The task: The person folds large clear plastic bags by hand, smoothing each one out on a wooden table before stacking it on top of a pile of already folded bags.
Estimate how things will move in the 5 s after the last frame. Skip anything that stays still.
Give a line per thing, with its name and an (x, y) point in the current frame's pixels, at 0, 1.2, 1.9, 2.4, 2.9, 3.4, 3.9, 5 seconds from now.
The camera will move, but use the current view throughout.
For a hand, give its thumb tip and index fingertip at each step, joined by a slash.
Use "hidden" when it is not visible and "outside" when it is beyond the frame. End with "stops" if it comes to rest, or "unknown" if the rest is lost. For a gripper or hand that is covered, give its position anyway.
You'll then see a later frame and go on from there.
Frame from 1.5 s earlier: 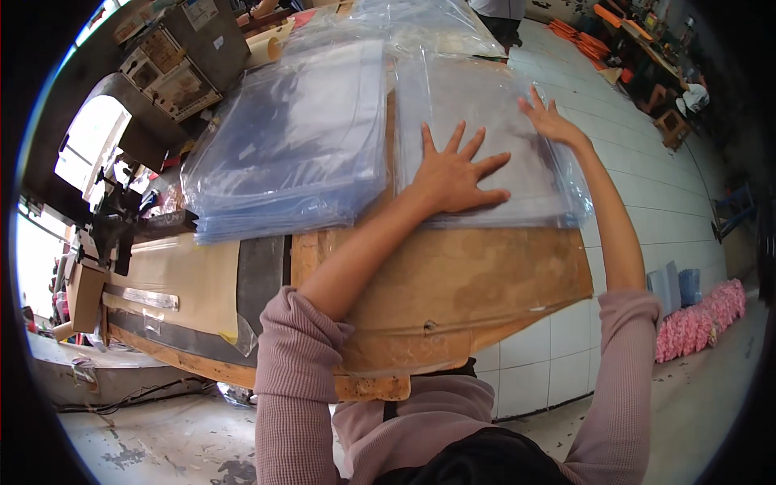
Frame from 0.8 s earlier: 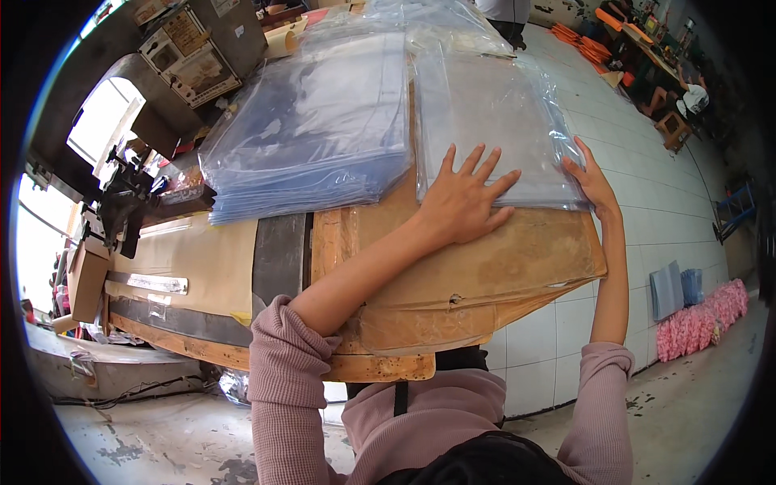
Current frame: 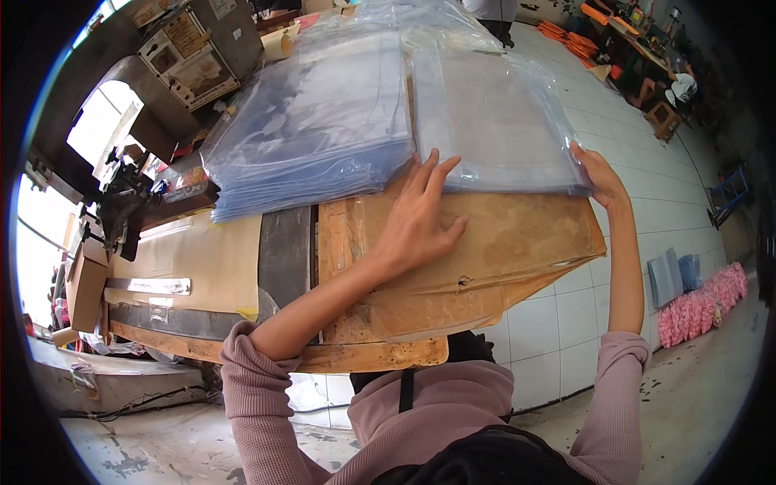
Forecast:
bundle of folded clear plastic bags: (495, 121) (550, 150) (498, 91) (288, 33) (308, 81) (318, 81) (323, 90) (308, 94)
left hand: (460, 218)/(453, 156) (489, 142)/(465, 125) (417, 163)/(419, 138) (308, 51)/(307, 44) (370, 126)/(357, 132) (195, 88)/(231, 115) (200, 92)/(236, 109) (291, 329)/(273, 302)
right hand: (577, 137)/(561, 153) (604, 182)/(597, 177) (575, 178)/(582, 157) outside (405, 78)/(402, 90) (405, 62)/(401, 63) (403, 62)/(401, 70) (454, 72)/(453, 62)

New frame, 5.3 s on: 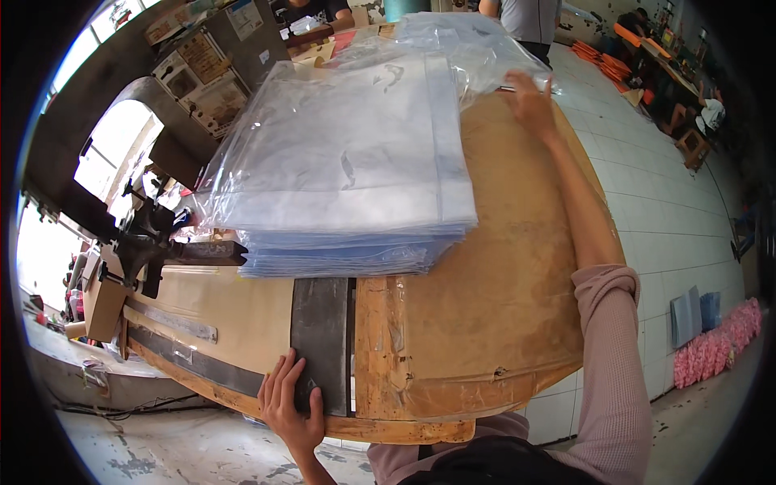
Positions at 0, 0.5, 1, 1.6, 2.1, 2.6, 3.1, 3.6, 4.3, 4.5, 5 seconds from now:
large clear plastic bag: (495, 63) (578, 219) (477, 382) (486, 384) (513, 378) (512, 378) (551, 374) (547, 374) (551, 348) (556, 350) (551, 366)
left hand: (315, 390)/(299, 363) (315, 384)/(300, 360) (433, 449)/(425, 404) (404, 478)/(373, 436) (456, 463)/(409, 461) (436, 461)/(445, 444) (497, 443)/(515, 436) (525, 465)/(533, 466) outside/(535, 476) (475, 389)/(471, 334) (492, 385)/(485, 364)
right hand: (509, 93)/(506, 79) (639, 271)/(619, 253) outside/(435, 480) (549, 345)/(575, 303) (656, 367)/(656, 330) (612, 448)/(583, 445) (558, 436)/(556, 432) (522, 424)/(514, 397) (484, 269)/(482, 244) (492, 272)/(499, 242) (492, 333)/(499, 272)

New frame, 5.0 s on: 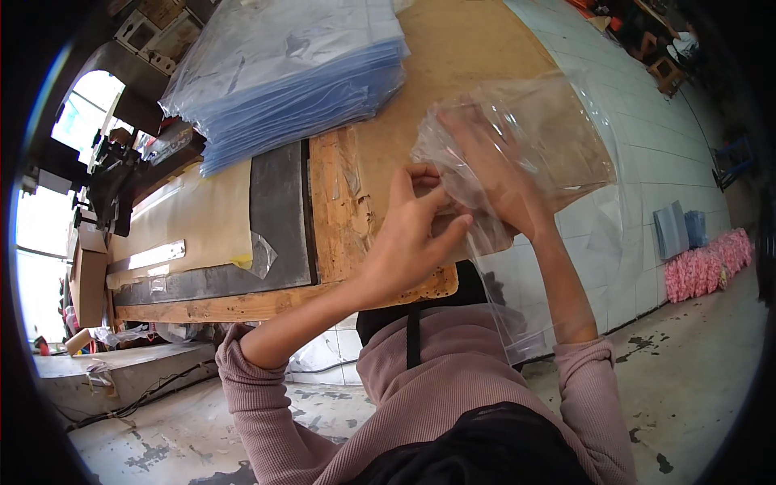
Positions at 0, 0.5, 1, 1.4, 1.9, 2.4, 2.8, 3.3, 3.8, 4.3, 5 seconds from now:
large clear plastic bag: (527, 200) (510, 205) (517, 204) (525, 205) (444, 266) (437, 267) (447, 259) (445, 251) (450, 257) (445, 265) (437, 258)
left hand: (466, 227)/(454, 208) (483, 297)/(464, 268) (461, 296)/(470, 288) (451, 306)/(455, 309) (189, 351)/(198, 231) (354, 295)/(351, 263) (340, 261)/(327, 250) (339, 292)/(327, 271) (345, 282)/(339, 263) (343, 267)/(341, 261) (333, 225)/(313, 160)
right hand: (456, 180)/(447, 110) (424, 196)/(449, 123) (516, 115)/(520, 94) (504, 125)/(563, 66) (357, 319)/(312, 289) (451, 267)/(432, 226) (550, 187)/(557, 166) (684, 222)/(591, 184) (633, 223)/(580, 207) (621, 220)/(580, 222) (602, 198)/(575, 203)

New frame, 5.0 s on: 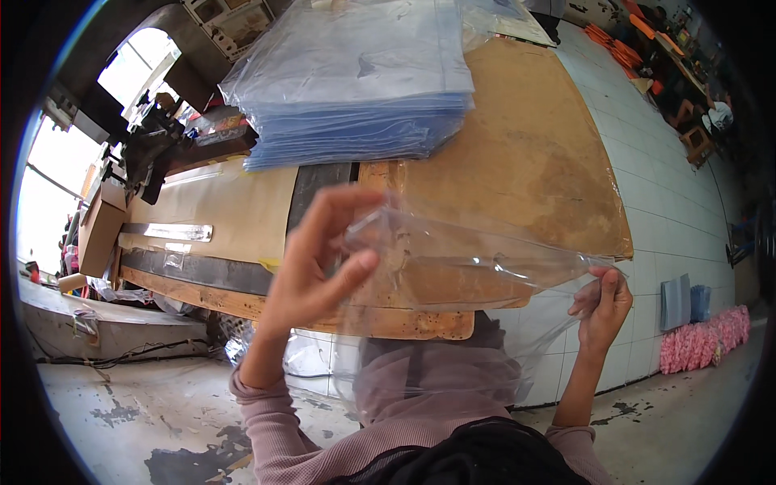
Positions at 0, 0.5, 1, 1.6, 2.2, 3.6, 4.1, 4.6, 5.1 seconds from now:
large clear plastic bag: (461, 303) (400, 328) (595, 224) (687, 210) (543, 218) (559, 263) (553, 263) (550, 262) (545, 255)
left hand: (380, 259)/(370, 192) (504, 287)/(471, 271) (717, 184)/(727, 148) (649, 149)/(661, 185) (500, 345)/(498, 286) (498, 362)/(508, 316) (434, 347)/(457, 305) (478, 153)/(472, 171) (476, 136)/(482, 152)
right hand: (615, 271)/(590, 272) (566, 306)/(560, 254) (719, 206)/(710, 192) unknown

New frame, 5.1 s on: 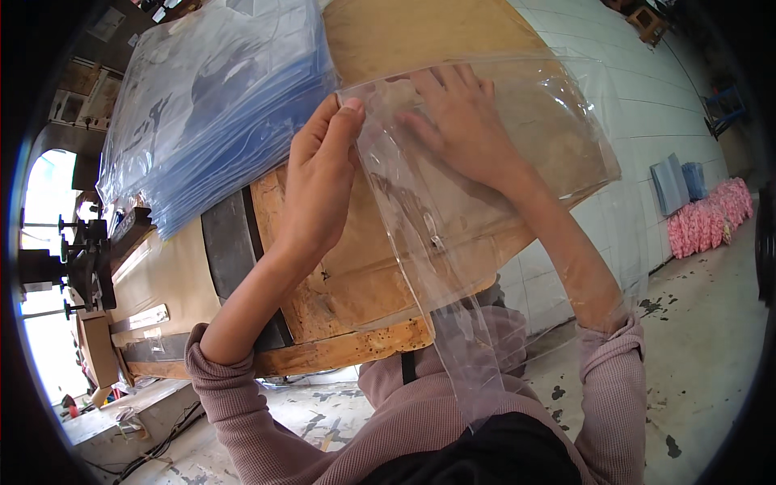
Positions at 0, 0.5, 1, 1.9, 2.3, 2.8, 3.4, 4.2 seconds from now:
large clear plastic bag: (503, 212) (502, 212) (503, 213) (504, 211) (514, 216) (518, 201) (524, 196) (543, 205)
left hand: (351, 99)/(367, 116) (349, 99)/(362, 120) (348, 100)/(367, 116) (383, 127)/(354, 103) (403, 123)/(356, 80) (422, 141)/(348, 83) (443, 157)/(435, 161) (484, 276)/(456, 249)
right hand: (407, 115)/(400, 75) (409, 117)/(387, 82) (402, 118)/(388, 84) (467, 243)/(460, 176) (567, 424)/(542, 388) (374, 116)/(386, 106) (413, 107)/(434, 92) (447, 39)/(442, 21)

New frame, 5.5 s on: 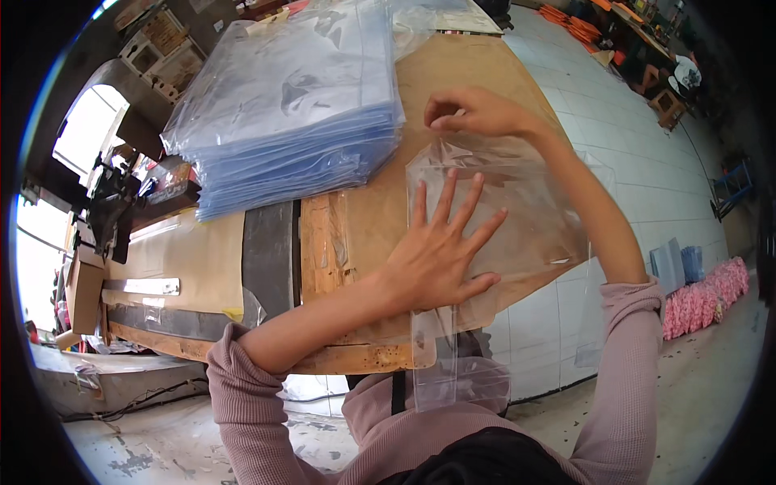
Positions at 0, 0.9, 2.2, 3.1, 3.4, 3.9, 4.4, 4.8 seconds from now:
left hand: (495, 273)/(499, 206) (496, 247)/(495, 196) (501, 223)/(496, 161) (496, 222)/(492, 157) (476, 205)/(463, 151) (626, 338)/(614, 314) (636, 328)/(620, 306) (635, 322)/(628, 302)
right hand: (435, 129)/(428, 123) (550, 164)/(547, 136) (567, 133)/(568, 161) (577, 149)/(566, 149) (654, 276)/(644, 283) (579, 358)/(573, 349) (577, 339)/(590, 314) (535, 252)/(556, 204)

